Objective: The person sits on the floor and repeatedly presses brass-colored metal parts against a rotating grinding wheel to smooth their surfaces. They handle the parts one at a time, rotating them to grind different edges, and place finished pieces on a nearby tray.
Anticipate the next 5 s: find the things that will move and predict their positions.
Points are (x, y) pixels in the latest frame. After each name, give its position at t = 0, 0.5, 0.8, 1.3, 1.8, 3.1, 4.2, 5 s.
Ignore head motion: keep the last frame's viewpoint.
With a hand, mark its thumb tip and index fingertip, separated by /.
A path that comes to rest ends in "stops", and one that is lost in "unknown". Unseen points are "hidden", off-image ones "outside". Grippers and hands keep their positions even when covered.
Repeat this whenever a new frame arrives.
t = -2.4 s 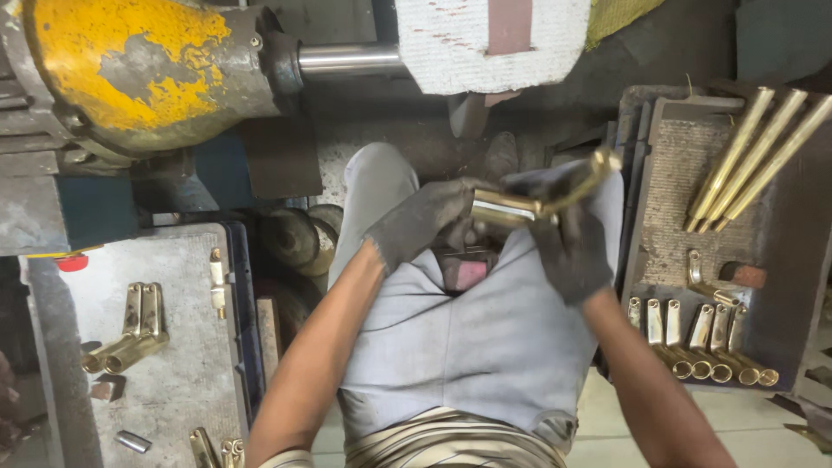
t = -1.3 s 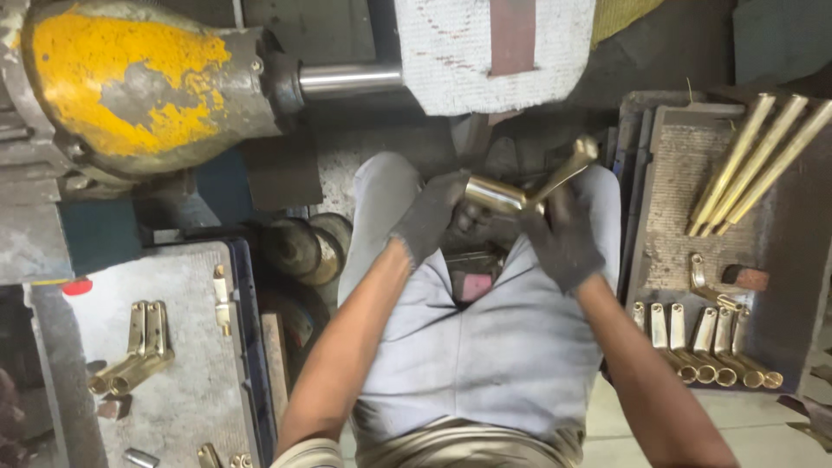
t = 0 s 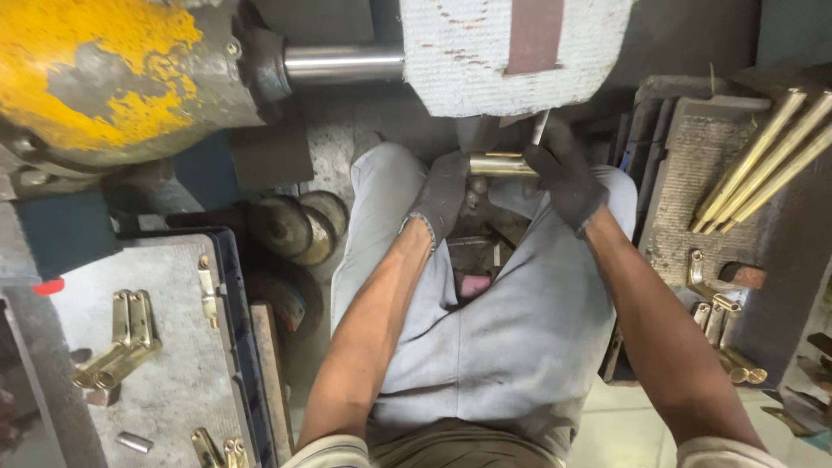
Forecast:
brass lever handle: (510, 162) (522, 220) (512, 162) (494, 165) (452, 163) (514, 161) (460, 160) (454, 157)
left hand: (468, 156)/(488, 169) (465, 197)/(489, 198) (467, 157)/(484, 173) (446, 157)/(468, 167) (417, 162)/(432, 168) (465, 150)/(483, 164) (417, 144)/(439, 158) (414, 146)/(437, 153)
right hand: (533, 152)/(527, 135) (567, 228)/(591, 171) (512, 148)/(517, 115) (482, 158)/(494, 139) (459, 166)/(468, 162) (484, 185)/(481, 166) (451, 194)/(459, 189) (451, 198)/(459, 206)

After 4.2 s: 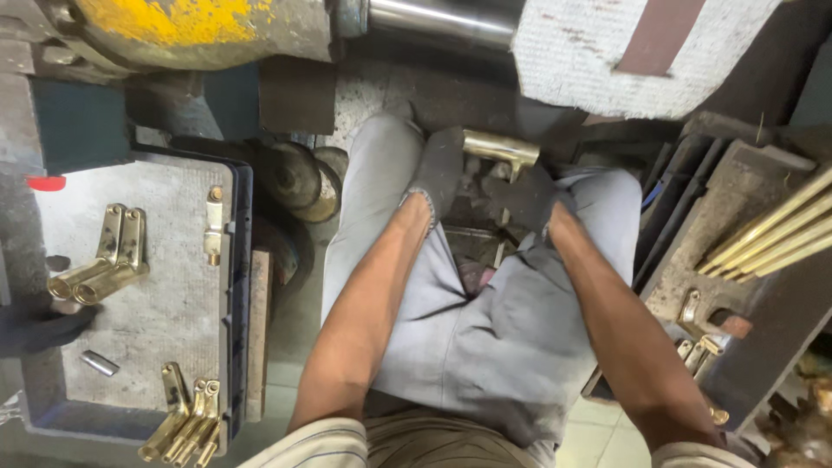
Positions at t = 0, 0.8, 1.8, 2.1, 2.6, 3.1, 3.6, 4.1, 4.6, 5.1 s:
brass lever handle: (504, 151) (502, 146) (560, 161) (545, 163) (499, 143) (511, 277) (541, 354) (548, 354) (555, 261) (539, 163)
left hand: (465, 124)/(483, 143) (461, 125)/(483, 138) (526, 141)/(533, 156) (514, 141)/(525, 158) (460, 117)/(479, 133) (498, 209)/(544, 233) (548, 310)/(587, 304) (551, 325)/(580, 312) (499, 204)/(522, 227) (497, 128)/(512, 155)
right hand: (487, 183)/(494, 180) (490, 187)/(495, 197) (575, 184)/(553, 185) (564, 189)/(544, 190) (515, 169)/(500, 177) (462, 306)/(481, 276) (457, 354)/(466, 326) (456, 363)/(455, 341) (513, 297)/(518, 269) (525, 224)/(515, 209)

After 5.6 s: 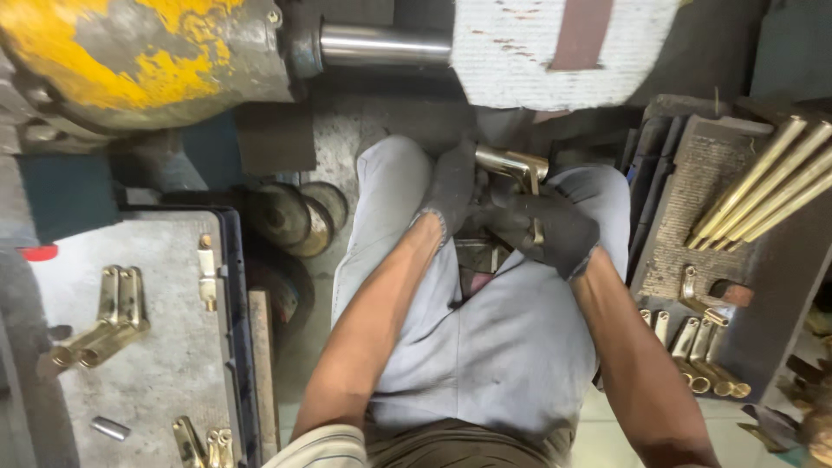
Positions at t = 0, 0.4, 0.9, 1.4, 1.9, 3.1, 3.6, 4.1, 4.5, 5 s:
brass lever handle: (516, 165) (543, 271) (534, 185) (517, 167) (520, 163) (521, 305) (508, 310) (494, 309) (483, 305) (354, 274)
left hand: (471, 139)/(485, 163) (500, 211)/(526, 225) (475, 158)/(489, 187) (471, 152)/(485, 170) (475, 142)/(490, 164) (521, 227)/(542, 231) (507, 230)/(528, 231) (494, 229)/(517, 229) (483, 226)/(504, 229) (353, 295)/(319, 279)
right hand: (502, 224)/(489, 207) (490, 324)/(497, 303) (516, 225)/(510, 226) (524, 198)/(515, 192) (523, 206)/(524, 205) (518, 319)/(525, 303) (522, 339)/(536, 330) (527, 350)/(533, 332) (518, 348)/(520, 324) (473, 266)/(487, 231)

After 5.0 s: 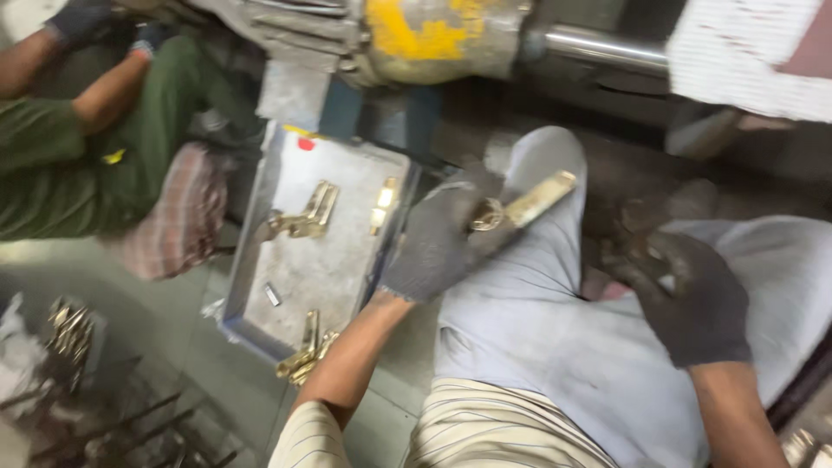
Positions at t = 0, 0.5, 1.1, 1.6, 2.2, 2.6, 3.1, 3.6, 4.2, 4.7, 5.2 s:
brass lever handle: (517, 211) (338, 223) (337, 229) stops
brass lever handle: outside outside outside outside outside outside outside outside (707, 285) (663, 210) (659, 214)
small steel holding plug: hidden hidden (293, 236) (403, 199) (589, 208) (609, 211) (609, 214) (605, 210) hidden hidden hidden
left hand: (508, 229)/(485, 210) (330, 225)/(312, 217) (319, 240)/(298, 229) (394, 203)/(395, 191) (595, 198)/(606, 196) (618, 192)/(624, 199) (593, 197)/(618, 193) (600, 194)/(614, 193) (698, 280)/(699, 270) (672, 204)/(676, 200) (678, 191)/(676, 194)
right hand: (621, 269)/(648, 243) (614, 278)/(627, 244) (616, 279)/(631, 247) (612, 277)/(631, 247) outside outside outside outside (709, 334)/(744, 294) (642, 242)/(658, 236) (634, 266)/(646, 265)

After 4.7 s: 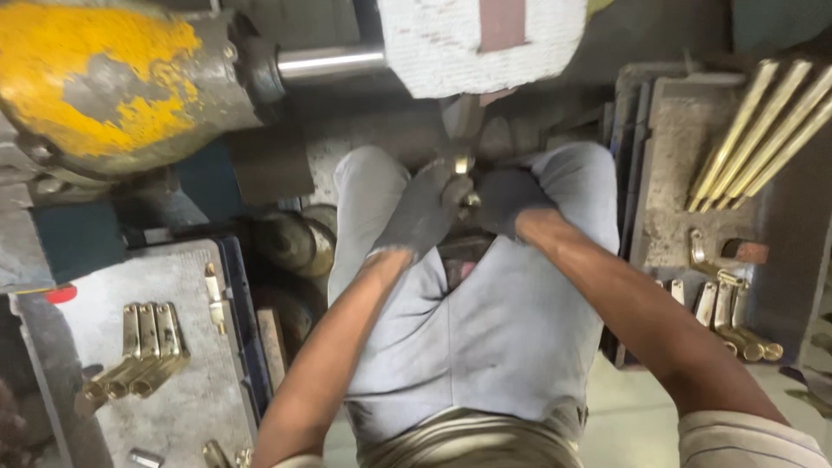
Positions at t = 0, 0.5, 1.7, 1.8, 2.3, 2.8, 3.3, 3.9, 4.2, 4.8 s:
brass lever handle: (465, 185) (468, 184) (497, 321) (502, 325) (489, 311) (474, 295) (465, 196) (461, 187) (461, 185) (480, 251)
left hand: (467, 183)/(469, 175) (468, 163)/(469, 164) (523, 340)/(498, 294) (528, 343)/(502, 298) (514, 325)/(492, 278) (505, 306)/(480, 263) (466, 165)/(465, 157) (465, 160)/(467, 157) (466, 157)/(466, 157) (485, 268)/(475, 251)
right hand: (467, 214)/(476, 200) (473, 231)/(482, 223) (478, 274)/(461, 256) (472, 279)/(457, 257) (480, 273)/(474, 256) (508, 260)/(505, 260) (471, 229)/(474, 218) (457, 230)/(458, 213) (461, 231)/(464, 213) (494, 226)/(497, 217)

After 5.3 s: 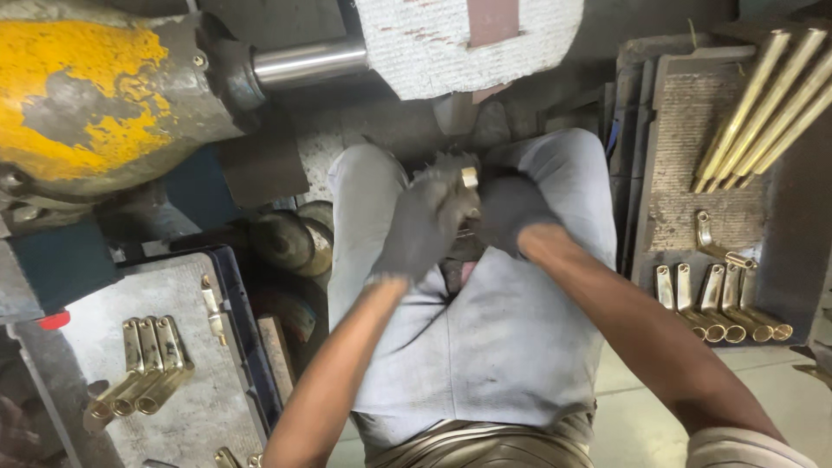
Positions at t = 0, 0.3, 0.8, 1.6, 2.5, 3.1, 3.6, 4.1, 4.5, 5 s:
brass lever handle: (469, 185) (461, 161) (458, 157) (485, 291) (439, 271) (406, 192) (378, 231) (313, 168) (176, 39) outside
left hand: (468, 197)/(468, 181) (462, 160)/(465, 152) (460, 162)/(463, 148) (492, 311)/(488, 280) (383, 218)/(405, 233) (361, 173)/(383, 167) (357, 177)/(378, 162) (351, 174)/(369, 160) (342, 159)/(365, 157) (324, 163)/(354, 151)
right hand: (477, 216)/(480, 206) (452, 223)/(459, 204) (452, 219)/(456, 208) (470, 249)/(463, 232) (469, 290)/(461, 256) (454, 212)/(444, 249) (372, 241)/(371, 262) (356, 169)/(312, 171) (189, 68)/(198, 17) (2, 6)/outside

